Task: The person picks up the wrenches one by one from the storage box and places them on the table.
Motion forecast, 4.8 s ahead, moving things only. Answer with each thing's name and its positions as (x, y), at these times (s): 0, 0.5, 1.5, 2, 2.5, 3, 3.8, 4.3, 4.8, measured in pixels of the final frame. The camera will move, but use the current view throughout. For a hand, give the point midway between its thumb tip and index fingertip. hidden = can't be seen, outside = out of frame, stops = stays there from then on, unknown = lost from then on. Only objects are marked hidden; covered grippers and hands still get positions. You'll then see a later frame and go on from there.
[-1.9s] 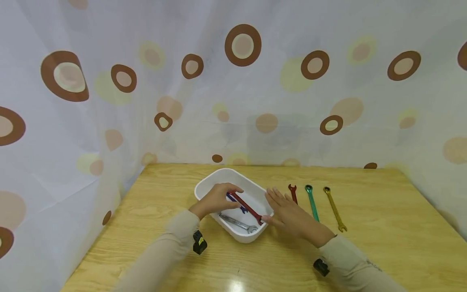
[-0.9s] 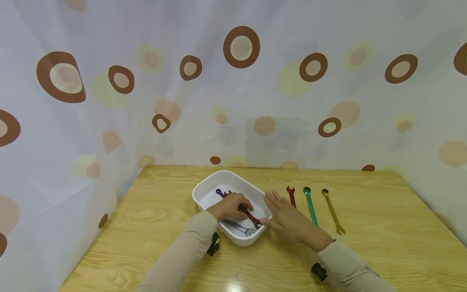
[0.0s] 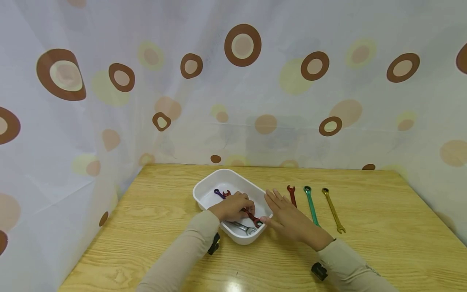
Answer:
long red ratchet wrench: (244, 210) (245, 210) (244, 209) (240, 201) (238, 191) (231, 180) (189, 186) (178, 207) (176, 213)
left hand: (254, 213) (255, 214) (253, 211) (253, 201) (251, 188) (243, 170) (200, 168) (190, 188) (189, 195)

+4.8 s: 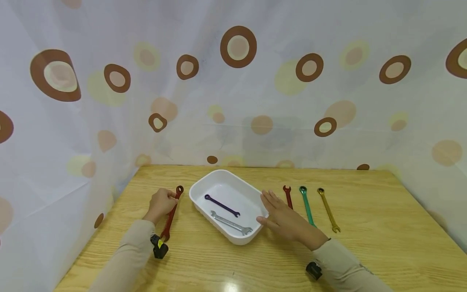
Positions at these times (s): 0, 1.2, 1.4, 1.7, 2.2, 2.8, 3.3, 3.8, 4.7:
left hand: (185, 196) (184, 202) (184, 202) (183, 202) (184, 201) (183, 196) (208, 179) (232, 196) (232, 208)

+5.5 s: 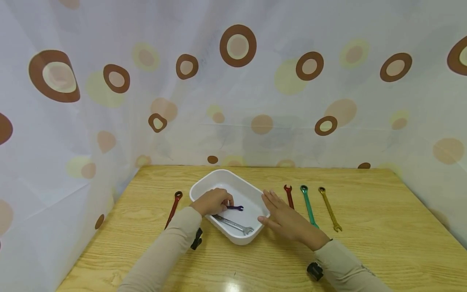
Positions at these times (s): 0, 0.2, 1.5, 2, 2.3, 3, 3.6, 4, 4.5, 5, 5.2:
small purple wrench: (227, 207) (227, 206) (228, 193) (217, 179) (204, 178) (169, 197) (159, 210) stops
left hand: (235, 205) (234, 205) (237, 191) (227, 176) (216, 174) (182, 186) (171, 199) (172, 201) stops

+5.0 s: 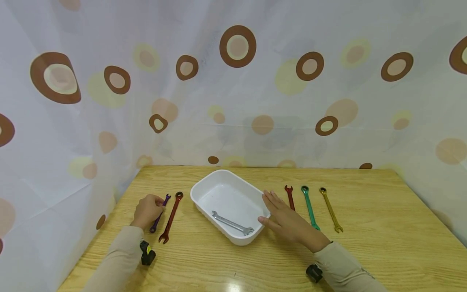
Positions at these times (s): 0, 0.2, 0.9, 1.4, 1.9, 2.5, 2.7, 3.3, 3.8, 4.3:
left hand: (173, 203) (172, 204) (172, 204) (172, 204) (189, 186) (236, 201) (242, 210) (245, 218) (244, 220) (244, 222)

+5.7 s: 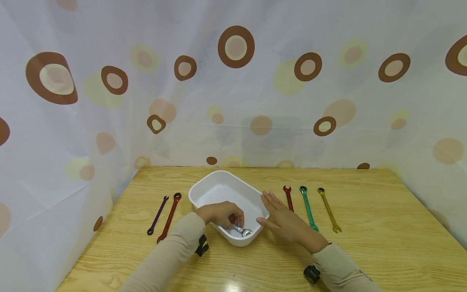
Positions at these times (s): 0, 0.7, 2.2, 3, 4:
silver open-end wrench: (234, 226) (234, 221) (186, 183) (146, 213) (147, 213)
left hand: (240, 225) (243, 220) (198, 173) (158, 202) (160, 205)

